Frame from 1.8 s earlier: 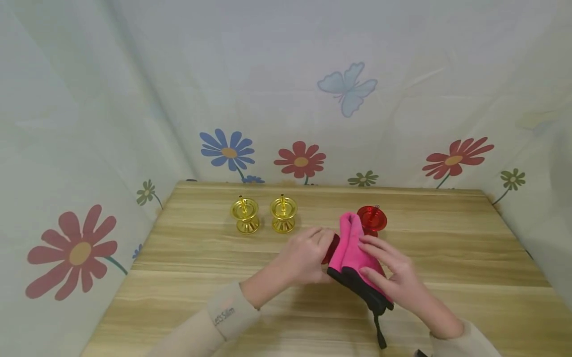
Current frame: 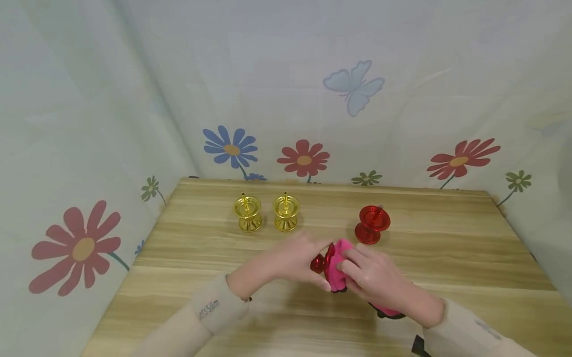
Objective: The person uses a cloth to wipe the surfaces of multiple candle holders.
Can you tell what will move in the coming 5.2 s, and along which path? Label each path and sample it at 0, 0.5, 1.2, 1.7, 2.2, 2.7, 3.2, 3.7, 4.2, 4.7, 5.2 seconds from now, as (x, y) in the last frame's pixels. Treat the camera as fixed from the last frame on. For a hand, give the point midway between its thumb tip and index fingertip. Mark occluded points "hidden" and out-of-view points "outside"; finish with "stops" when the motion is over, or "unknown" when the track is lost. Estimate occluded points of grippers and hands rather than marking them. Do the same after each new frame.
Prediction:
pink cloth with black trim: (344, 270) (343, 270) (342, 268) (342, 267) (342, 265) (341, 265) (363, 275) (370, 272) (358, 282) (342, 288) (349, 292)
red candle holder: (320, 263) (323, 262) (321, 261) (315, 258) (317, 256) (316, 257) (311, 255) (312, 249) (315, 248) (316, 251) (316, 257)
left hand: (329, 265) (325, 260) (323, 257) (322, 260) (321, 258) (324, 258) (315, 254) (315, 248) (322, 247) (322, 249) (324, 258)
right hand: (338, 267) (335, 262) (332, 259) (330, 261) (332, 257) (330, 258) (336, 250) (348, 240) (333, 243) (328, 246) (326, 247)

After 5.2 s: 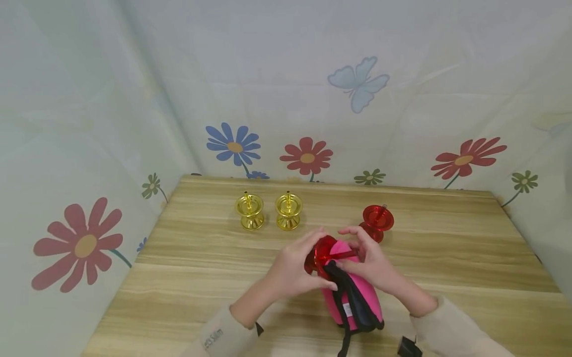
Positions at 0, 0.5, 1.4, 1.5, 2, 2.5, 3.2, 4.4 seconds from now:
pink cloth with black trim: (353, 293) (358, 296) (359, 303) (356, 303) (355, 300) (361, 304) (360, 303) (354, 243)
red candle holder: (320, 257) (318, 258) (312, 271) (310, 271) (320, 255) (315, 267) (322, 254) (309, 245)
left hand: (328, 258) (324, 254) (318, 244) (317, 243) (324, 253) (323, 254) (326, 255) (304, 233)
right hand: (330, 246) (330, 247) (327, 252) (327, 252) (330, 244) (328, 250) (331, 244) (354, 222)

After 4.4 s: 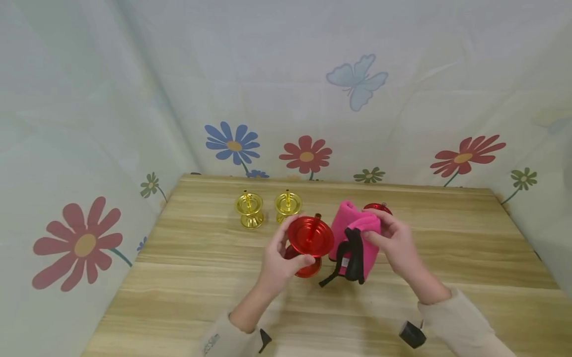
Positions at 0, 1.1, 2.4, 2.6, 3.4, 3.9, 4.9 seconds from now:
pink cloth with black trim: (354, 241) (321, 270) (337, 271) (339, 273) (344, 268) stops
red candle holder: (308, 243) (304, 232) (315, 240) (315, 243) (322, 241) (327, 240) (328, 241)
left hand: (303, 232) (297, 219) (304, 217) (305, 219) (311, 224) (308, 224) (314, 227)
right hand: (354, 220) (331, 241) (323, 237) (326, 238) (331, 235) stops

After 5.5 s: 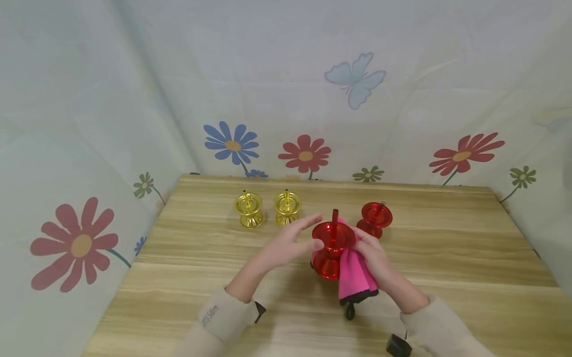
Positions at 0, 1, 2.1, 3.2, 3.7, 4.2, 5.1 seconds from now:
pink cloth with black trim: (356, 272) (353, 268) (359, 266) (400, 261) (402, 263) (409, 263) (424, 266)
red candle holder: (331, 247) (335, 241) (337, 247) (328, 212) stops
left hand: (319, 226) (317, 218) (335, 232) (322, 205) (320, 206) (329, 197) (365, 210)
right hand: (336, 232) (341, 227) (345, 230) (398, 232) (400, 234) (405, 234) (424, 238)

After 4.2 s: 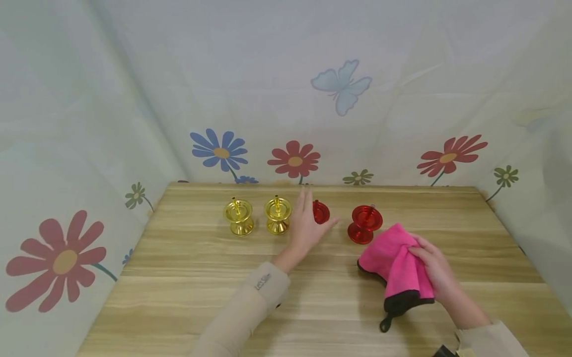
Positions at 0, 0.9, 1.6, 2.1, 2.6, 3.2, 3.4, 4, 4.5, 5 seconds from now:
pink cloth with black trim: (399, 266) (414, 268) (415, 269) (421, 260) (399, 259) (370, 261) (370, 261) (360, 275) (364, 282) (371, 283)
red candle holder: (365, 223) (366, 224) (369, 227) (365, 246) (351, 266) (342, 257) (342, 257) (340, 256) stops
left hand: (319, 202) (355, 214) (360, 218) (361, 241) (345, 265) (337, 258) (337, 256) (336, 257) (340, 250) (336, 256)
right hand: (395, 237) (413, 240) (415, 242) (421, 234) (395, 234) (364, 277) (359, 268) (349, 253) (349, 254) (345, 259)

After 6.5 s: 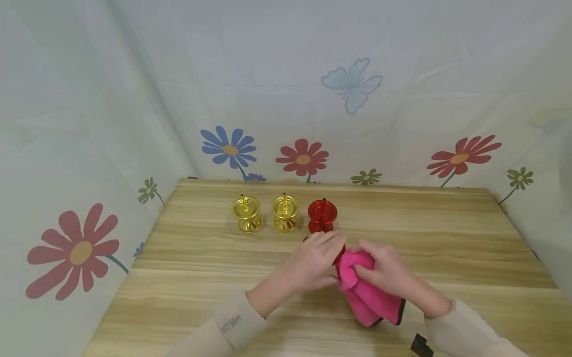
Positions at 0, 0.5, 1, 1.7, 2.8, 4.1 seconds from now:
pink cloth with black trim: (367, 286) (368, 281) (364, 287) (365, 279) (368, 278) (346, 285)
red candle holder: (333, 259) (325, 266) (330, 265) (313, 272) (321, 262) (324, 251)
left hand: (338, 261) (332, 271) (333, 266) (328, 264) (325, 260) (330, 249)
right hand: (344, 259) (341, 265) (339, 264) (335, 270) (351, 250) (336, 247)

